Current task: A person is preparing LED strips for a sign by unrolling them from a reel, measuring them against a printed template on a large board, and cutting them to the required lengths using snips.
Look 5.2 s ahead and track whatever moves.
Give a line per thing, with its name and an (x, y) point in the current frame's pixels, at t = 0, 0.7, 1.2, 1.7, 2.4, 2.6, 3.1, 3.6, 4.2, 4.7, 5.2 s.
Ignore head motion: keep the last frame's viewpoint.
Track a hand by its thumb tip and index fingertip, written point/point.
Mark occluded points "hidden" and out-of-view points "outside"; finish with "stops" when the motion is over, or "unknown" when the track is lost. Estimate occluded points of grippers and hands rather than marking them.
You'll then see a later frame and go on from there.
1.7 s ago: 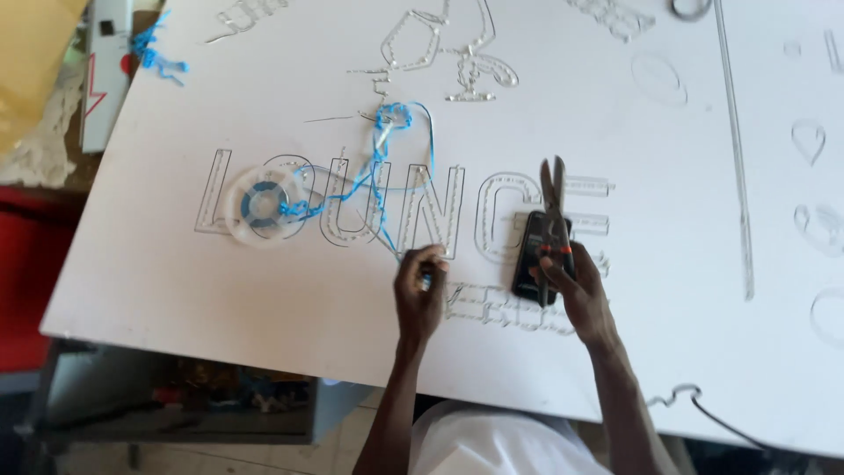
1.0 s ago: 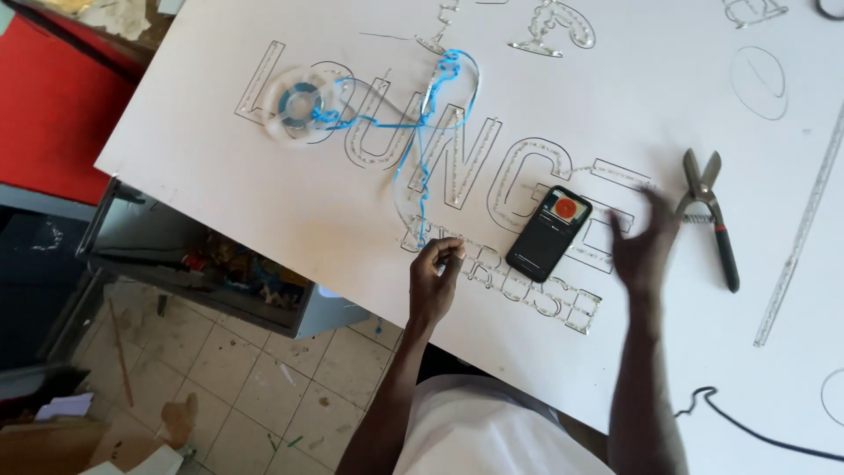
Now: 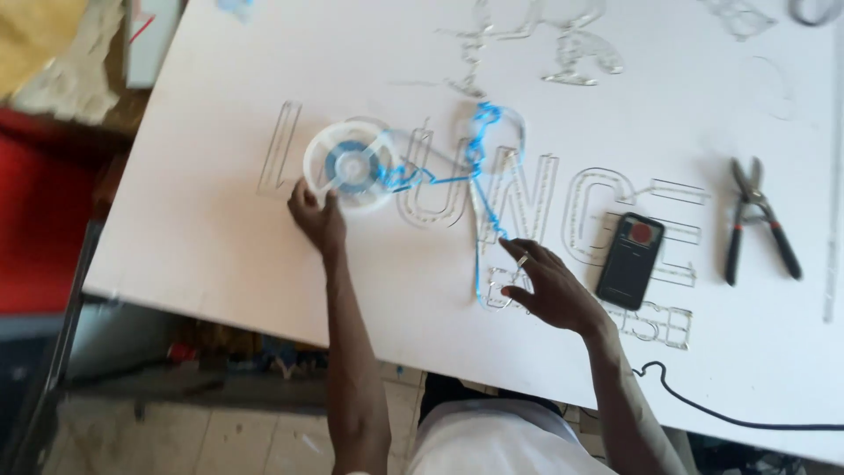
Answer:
white plastic LED strip reel: (352, 166) (688, 285) (767, 427) outside outside stops
unrolled length of white LED strip: (476, 224) (808, 343) (764, 367) (733, 381) outside outside outside outside outside outside outside
tangled blue backing tape: (481, 139) (535, 161) (590, 231) (577, 242) (636, 334) (655, 351) (699, 472) (712, 441) (713, 412) (753, 379) (769, 382)
left hand: (332, 188)/(298, 176) (633, 293)/(661, 292) (751, 439)/(803, 448) (705, 423)/(693, 415) outside outside outside outside outside outside outside
right hand: (505, 292)/(501, 239) (753, 339)/(767, 274) (785, 438)/(805, 382) outside outside outside outside outside outside outside outside

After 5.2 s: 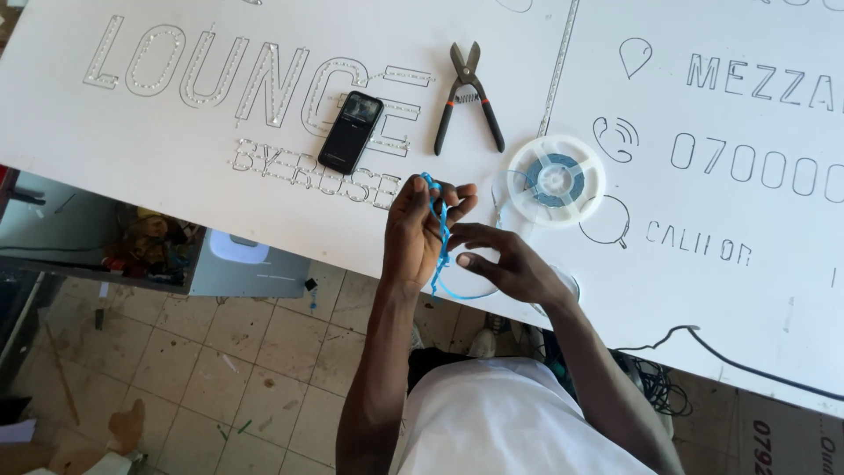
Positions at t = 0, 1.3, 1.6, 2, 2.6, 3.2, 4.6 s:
unrolled length of white LED strip: (498, 218) (470, 245) (435, 231) (417, 234) (411, 240) (426, 220) (453, 212)
tangled blue backing tape: (439, 237) (402, 210) (385, 217) (360, 224) (362, 202) (352, 224) (316, 224)
left hand: (419, 181)/(432, 198) (365, 160)/(382, 173) (344, 158)/(364, 172) (319, 164)/(333, 175) (298, 148)/(321, 159) (329, 224)/(338, 204) (432, 200)/(437, 195)
right hand: (456, 259)/(447, 230) (392, 196)/(397, 200) (362, 197)/(367, 197) (338, 205)/(344, 196) (324, 234)/(341, 193) (353, 223)/(353, 230) (446, 219)/(438, 199)

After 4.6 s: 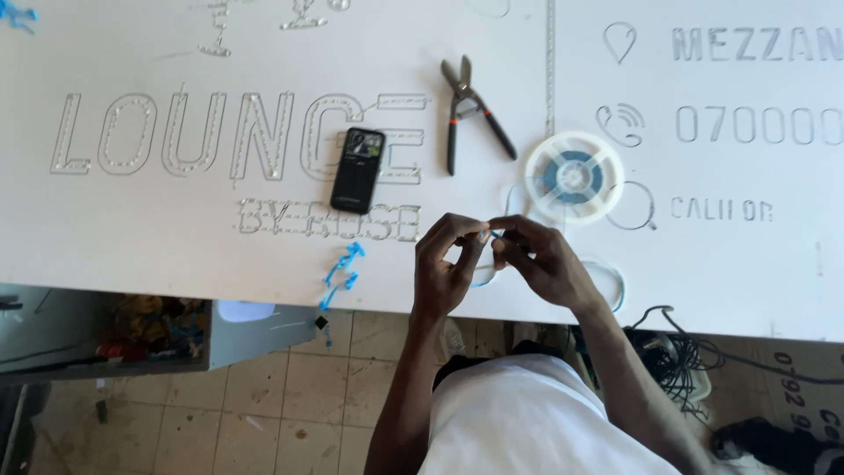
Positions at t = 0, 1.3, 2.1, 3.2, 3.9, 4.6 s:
white plastic LED strip reel: (574, 177) (574, 177) (575, 183) (722, 76) stops
unrolled length of white LED strip: (508, 237) (829, 112) (749, 242) outside (691, 233) (657, 252)
left hand: (486, 230)/(491, 224) (394, 125)/(392, 131) (563, 199)/(529, 162) outside (628, 230)/(628, 229) (632, 239)/(622, 225)
right hand: (498, 244)/(484, 225) outside outside (833, 243)/outside (702, 237)/(699, 216) (666, 258)/(662, 258)

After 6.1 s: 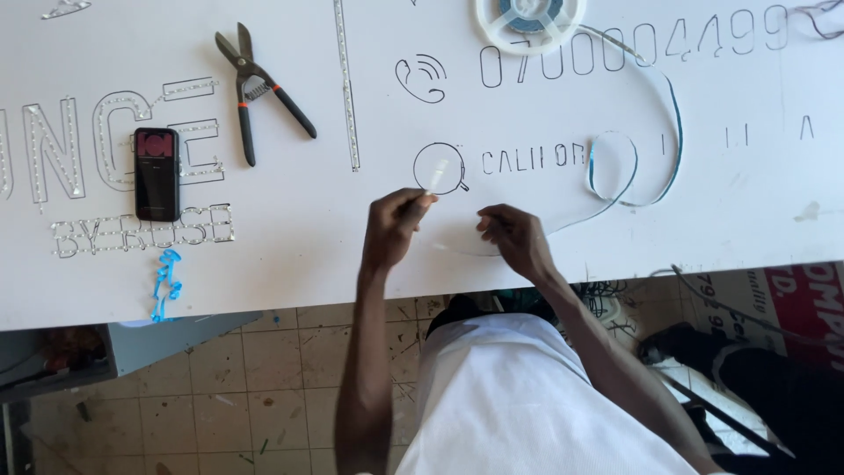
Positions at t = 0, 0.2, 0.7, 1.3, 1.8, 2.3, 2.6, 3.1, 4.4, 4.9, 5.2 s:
unrolled length of white LED strip: (468, 251) (461, 251) (455, 227) (451, 226) (452, 229) (450, 229) (434, 209) (441, 213) (443, 247) (442, 252) (423, 232)
left hand: (428, 197)/(434, 198) (440, 191)/(443, 193) (434, 178)/(429, 187) (441, 180)/(438, 187) (441, 177)/(436, 187) (444, 174)/(437, 183) (437, 172)/(431, 177) (446, 155)/(446, 154) (432, 186)/(428, 187) (427, 190)/(425, 192) (405, 182)/(403, 187)
right hand: (485, 222)/(477, 214) (490, 206)/(485, 198) (484, 196)/(478, 189) (484, 194)/(479, 185) (476, 204)/(467, 191) (470, 211)/(461, 192) (466, 213)/(454, 188) (464, 214)/(451, 183) (456, 185)/(450, 173) (463, 188)/(452, 195) (470, 205)/(447, 193)

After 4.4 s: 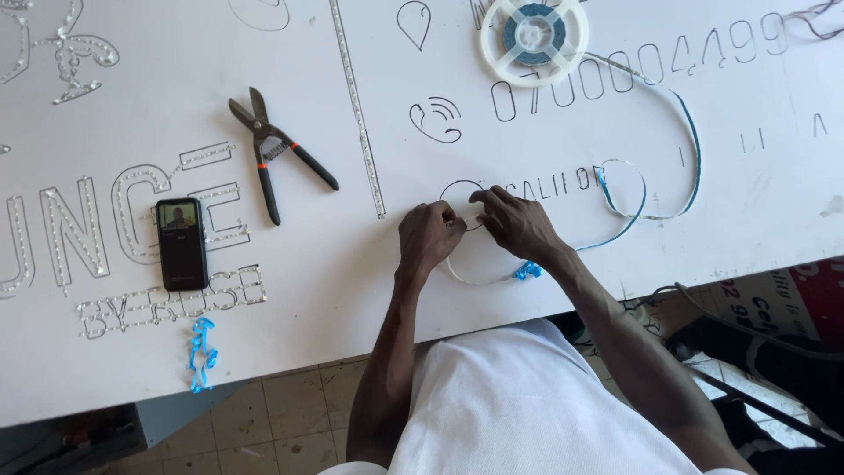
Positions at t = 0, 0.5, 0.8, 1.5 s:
unrolled length of white LED strip: (477, 281) (477, 286) (455, 268) (445, 268)
left hand: (459, 222)/(453, 221) (455, 226)/(452, 228) (432, 222)/(430, 227) (435, 214)/(427, 218)
right hand: (482, 217)/(475, 207) (489, 220)/(479, 228) (498, 235)/(474, 226) (496, 247)/(459, 221)

